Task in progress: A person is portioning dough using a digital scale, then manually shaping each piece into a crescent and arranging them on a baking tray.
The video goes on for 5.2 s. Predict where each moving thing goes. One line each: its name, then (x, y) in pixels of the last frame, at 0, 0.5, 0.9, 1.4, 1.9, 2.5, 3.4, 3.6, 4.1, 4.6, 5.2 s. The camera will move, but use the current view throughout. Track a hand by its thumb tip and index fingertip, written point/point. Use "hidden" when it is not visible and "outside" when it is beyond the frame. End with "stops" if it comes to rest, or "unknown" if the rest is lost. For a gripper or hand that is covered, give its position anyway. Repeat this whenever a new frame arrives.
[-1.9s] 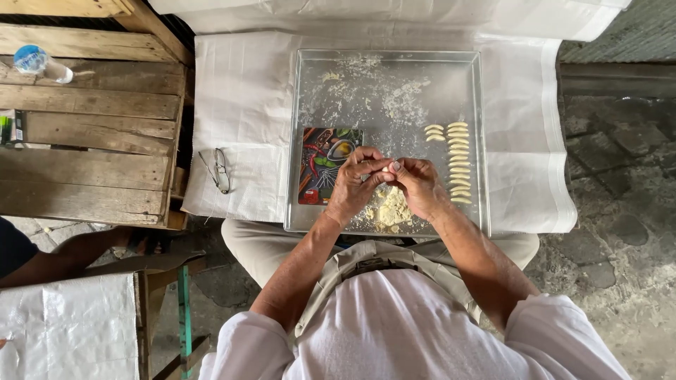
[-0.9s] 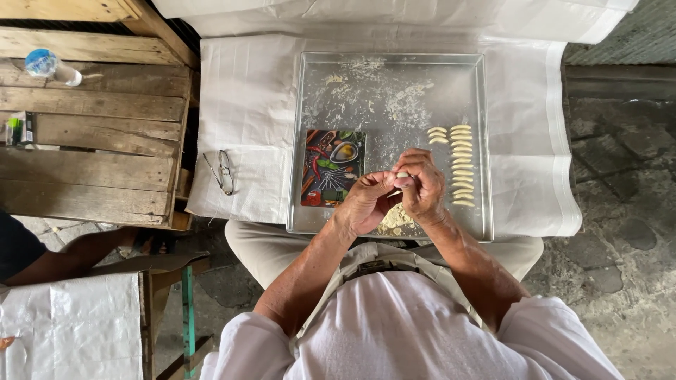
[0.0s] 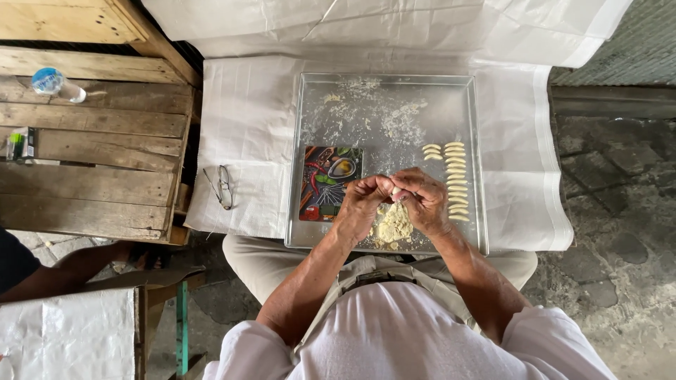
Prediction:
small dough piece: (396, 191) (395, 186) (391, 180) (399, 188) (391, 194) (393, 183) (398, 182) (395, 181) (394, 185) (381, 192) (378, 188)
left hand: (394, 180)/(394, 193) (391, 176)/(390, 190) (390, 179)/(393, 193) (405, 200)/(400, 168) (395, 198)/(398, 185) (390, 193)/(392, 174) (393, 176)/(392, 174) (385, 175)/(393, 176) (389, 181)/(393, 191) (384, 188)/(387, 183) (386, 189)/(386, 183)
right hand: (395, 191)/(393, 182) (394, 180)/(394, 181) (387, 185)/(391, 177) (409, 186)/(397, 194) (396, 187)/(398, 198) (391, 185)/(400, 172) (390, 186)/(388, 174) (393, 185)/(393, 177) (388, 186)/(389, 173) (377, 193)/(375, 184) (375, 191)/(376, 186)

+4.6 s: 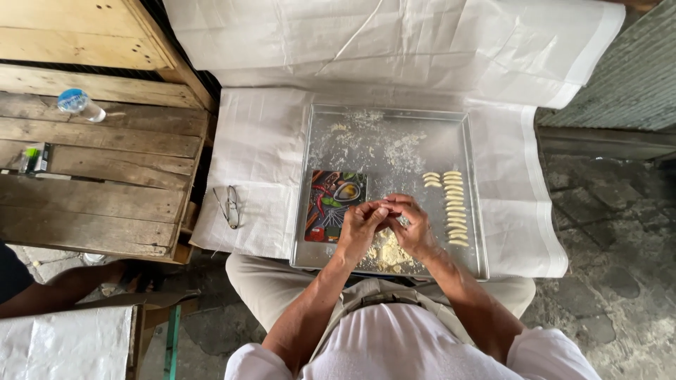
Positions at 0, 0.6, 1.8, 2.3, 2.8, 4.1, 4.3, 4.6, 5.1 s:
small dough piece: (387, 212) (384, 208) hidden hidden hidden (380, 197) (383, 196) (396, 200) (392, 204)
left hand: (391, 207)/(392, 204) (392, 208)/(391, 204) (377, 136)/(401, 90) (335, 171)/(336, 108) (344, 192)/(337, 124) (347, 165)/(385, 145) (349, 162)/(384, 141) (378, 182)/(400, 190) (391, 206)/(392, 196)
right hand: (382, 214)/(380, 205) (380, 211)/(382, 206) (391, 147)/(393, 85) (362, 139)/(383, 76) (405, 148)/(405, 92) (414, 150)/(407, 121) (383, 199)/(386, 184) (400, 202)/(398, 200) (400, 205)/(399, 204)

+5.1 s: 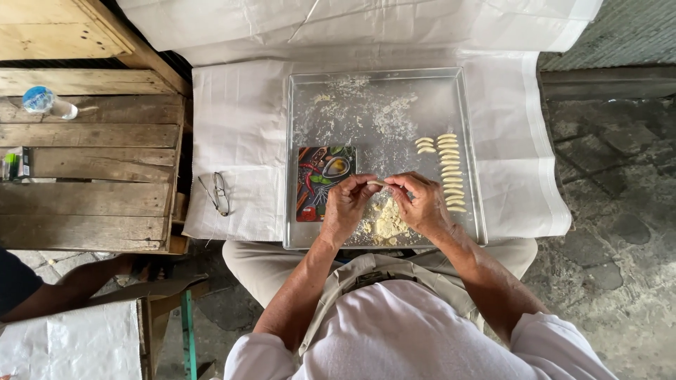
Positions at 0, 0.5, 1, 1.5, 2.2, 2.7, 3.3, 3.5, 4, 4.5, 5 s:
small dough piece: (378, 184) (378, 188) (391, 187) stops
left hand: (377, 187)/(378, 176) (381, 196)/(380, 185) (383, 190)/(387, 184) (391, 192)/(393, 184) (388, 192)/(389, 186) (389, 193)/(390, 185) (391, 195)/(393, 187) (395, 198)/(395, 187) (391, 195)/(393, 193) (385, 193)/(387, 185) (388, 193)/(388, 187)
right hand: (387, 184)/(386, 183) (389, 188)/(387, 186) (396, 187)/(395, 186) (397, 189)/(397, 187) (398, 188)/(399, 184) (397, 192)/(397, 190) (402, 191)/(402, 190) (404, 192)/(404, 190) (399, 191)/(398, 187) stops

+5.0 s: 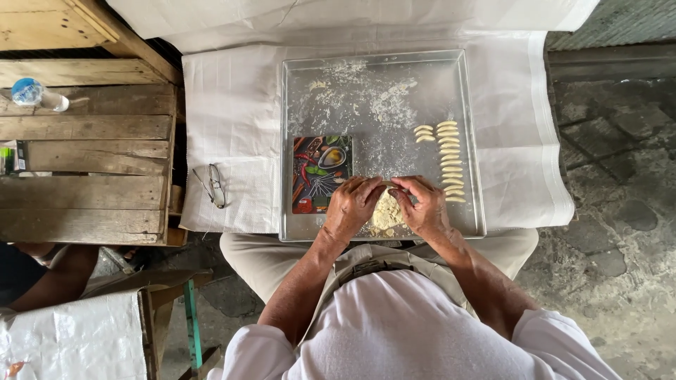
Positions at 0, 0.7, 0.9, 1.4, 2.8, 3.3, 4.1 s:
small dough piece: (389, 184) (391, 185) (417, 166) (425, 144) stops
left hand: (383, 186)/(382, 180) (385, 189)/(387, 185) (380, 189)/(380, 181) (351, 200)/(351, 192) (389, 211)/(382, 191) (382, 210)/(384, 196) (382, 206)/(390, 189)
right hand: (392, 186)/(391, 179) (399, 186)/(396, 183) (422, 166)/(422, 166) (432, 147)/(433, 143) (408, 192)/(401, 191) (390, 211)/(391, 206) (399, 220)/(397, 217)

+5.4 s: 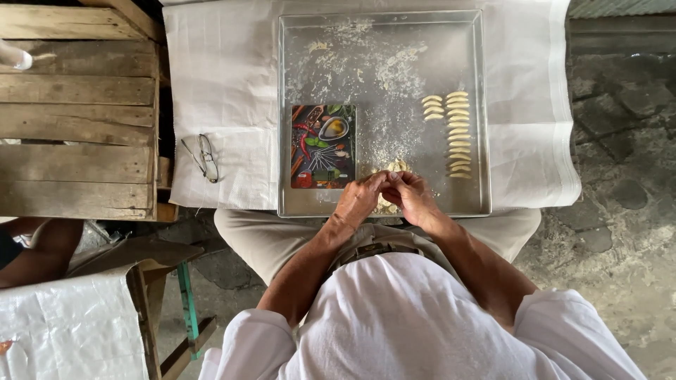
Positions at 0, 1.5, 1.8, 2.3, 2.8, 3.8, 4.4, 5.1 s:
small dough piece: hidden (385, 186) (381, 189) (328, 144) (323, 144) (316, 151) stops
left hand: (386, 185)/(392, 175) (388, 182)/(386, 176) (379, 182)/(384, 181) (329, 143)/(332, 134) (323, 142)/(332, 143) (276, 141)/(277, 132) (270, 145)/(273, 135) (316, 147)/(312, 136)
right hand: (389, 172)/(389, 181) (386, 189)/(385, 184) (378, 189)/(384, 184) (397, 185)/(399, 183) (398, 185)/(399, 184) (397, 192)/(396, 194) stops

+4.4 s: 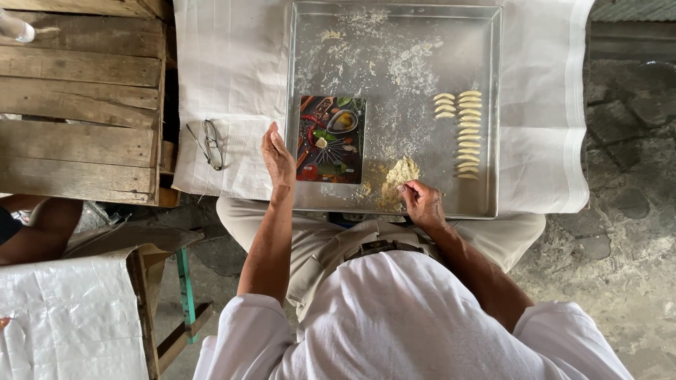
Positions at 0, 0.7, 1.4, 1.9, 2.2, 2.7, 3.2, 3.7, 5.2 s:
small dough piece: (321, 142) (322, 142) (386, 180) (351, 156) (329, 141) (328, 140) (328, 140) (328, 140) (399, 179)
left hand: (275, 133)/(278, 124) (322, 138)/(318, 126) (385, 182)/(392, 176) (356, 161)/(357, 158) (330, 139)/(331, 136) (288, 136)/(285, 123) (291, 136)/(287, 123) (308, 136)/(302, 124) (395, 186)/(398, 164)
right hand: (401, 186)/(401, 191) (405, 184)/(402, 190) (388, 187)/(384, 181) (404, 184)/(399, 181) (402, 185)/(400, 184) (423, 184)/(422, 184) (425, 183)/(423, 183) (424, 183)/(422, 183) (402, 175)/(396, 175)

